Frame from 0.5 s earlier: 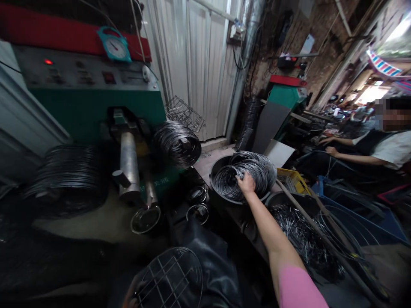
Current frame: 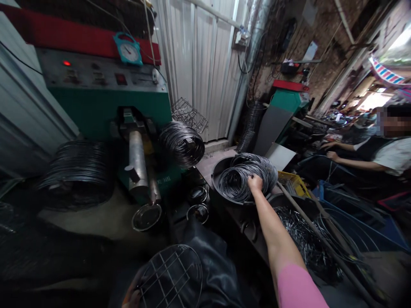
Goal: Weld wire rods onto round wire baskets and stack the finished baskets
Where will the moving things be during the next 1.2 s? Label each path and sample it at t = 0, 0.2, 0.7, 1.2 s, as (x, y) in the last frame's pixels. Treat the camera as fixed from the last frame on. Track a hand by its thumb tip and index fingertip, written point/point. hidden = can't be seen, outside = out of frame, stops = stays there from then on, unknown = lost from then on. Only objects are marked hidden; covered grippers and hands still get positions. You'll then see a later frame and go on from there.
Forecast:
metal wire ring: (234, 182) (235, 182) (191, 246) (171, 284)
right hand: (250, 176)/(250, 176) (249, 174)/(249, 174) (204, 217)/(199, 214) (192, 248)/(188, 242)

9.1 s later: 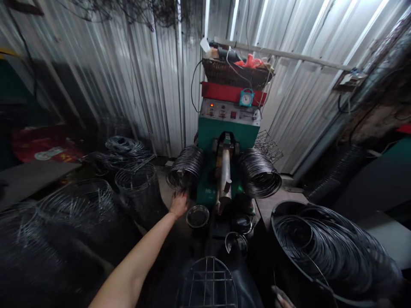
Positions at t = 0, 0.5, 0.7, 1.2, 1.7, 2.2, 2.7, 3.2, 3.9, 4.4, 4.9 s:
round wire basket: (209, 287) (209, 287) (209, 287) outside outside outside outside outside outside outside outside
metal wire ring: (181, 179) (176, 186) (181, 214) outside outside outside outside outside (207, 276) outside outside
left hand: (187, 201)/(188, 189) (178, 203)/(180, 197) unknown

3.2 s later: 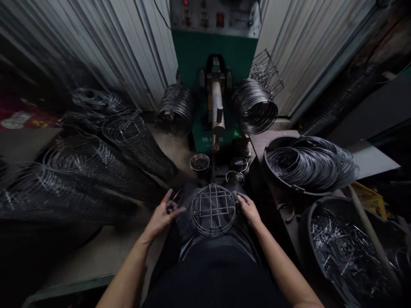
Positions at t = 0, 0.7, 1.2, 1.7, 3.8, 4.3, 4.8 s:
round wire basket: (213, 210) (211, 212) (213, 208) (213, 209) hidden (224, 177) (219, 171)
metal wire ring: (213, 211) (213, 186) (213, 208) (213, 209) hidden hidden hidden
left hand: (184, 210)/(175, 191) (177, 189)/(187, 181) (196, 198)/(196, 191) (197, 204)/(196, 194) unknown
right hand: (238, 196)/(235, 193) (229, 195)/(224, 191) (231, 195)/(228, 190) (231, 197)/(228, 192) (250, 200)/(248, 199) (236, 189)/(235, 179) (225, 180)/(224, 176)

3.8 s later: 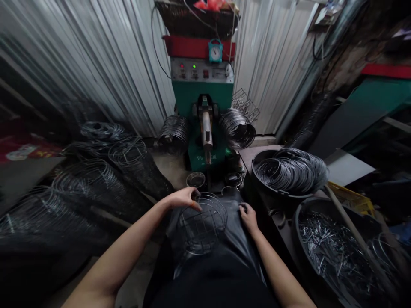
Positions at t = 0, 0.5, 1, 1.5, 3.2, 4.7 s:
round wire basket: hidden (214, 183) (210, 181) (212, 184) (206, 174) (201, 172)
right hand: (240, 205)/(239, 205) (225, 193)/(223, 184) (217, 188)/(215, 184) (216, 185)/(212, 185) (210, 173)/(206, 173) unknown

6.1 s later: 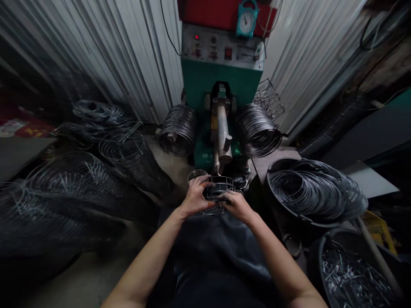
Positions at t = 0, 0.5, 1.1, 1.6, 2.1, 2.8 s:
round wire basket: (217, 194) (216, 189) (218, 189) (217, 186) (215, 180) (221, 189)
left hand: (215, 202)/(214, 186) (215, 195)/(215, 180) (217, 193)/(215, 177) (218, 185)/(215, 171) (216, 177)/(211, 165) (217, 193)/(214, 177)
right hand: (220, 202)/(216, 200) (221, 195)/(216, 194) (222, 190)/(218, 190) (223, 186)/(223, 178) (242, 199)/(240, 197) (245, 233)/(242, 231)

